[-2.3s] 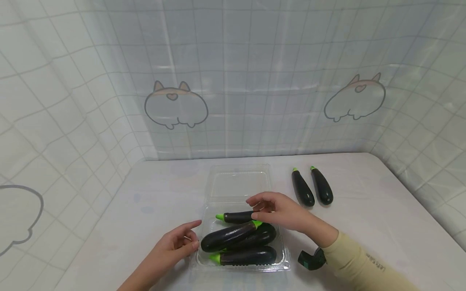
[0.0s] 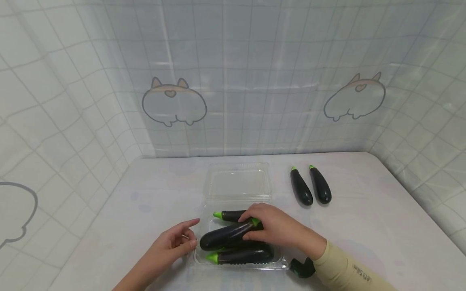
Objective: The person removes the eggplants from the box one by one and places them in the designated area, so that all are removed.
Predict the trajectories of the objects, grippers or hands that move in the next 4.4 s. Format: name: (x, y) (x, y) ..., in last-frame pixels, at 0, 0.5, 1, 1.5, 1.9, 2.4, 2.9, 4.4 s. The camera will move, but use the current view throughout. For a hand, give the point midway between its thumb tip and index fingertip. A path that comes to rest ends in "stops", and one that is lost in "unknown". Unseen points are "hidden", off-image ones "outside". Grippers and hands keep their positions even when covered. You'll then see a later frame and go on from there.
dark purple eggplant with green stem: (229, 234) (233, 233) (234, 231) (240, 222) (242, 220) (241, 220) (241, 218) (287, 206)
right hand: (235, 233) (239, 229) (241, 226) (245, 207) (246, 202) (246, 204) (247, 202) (286, 182)

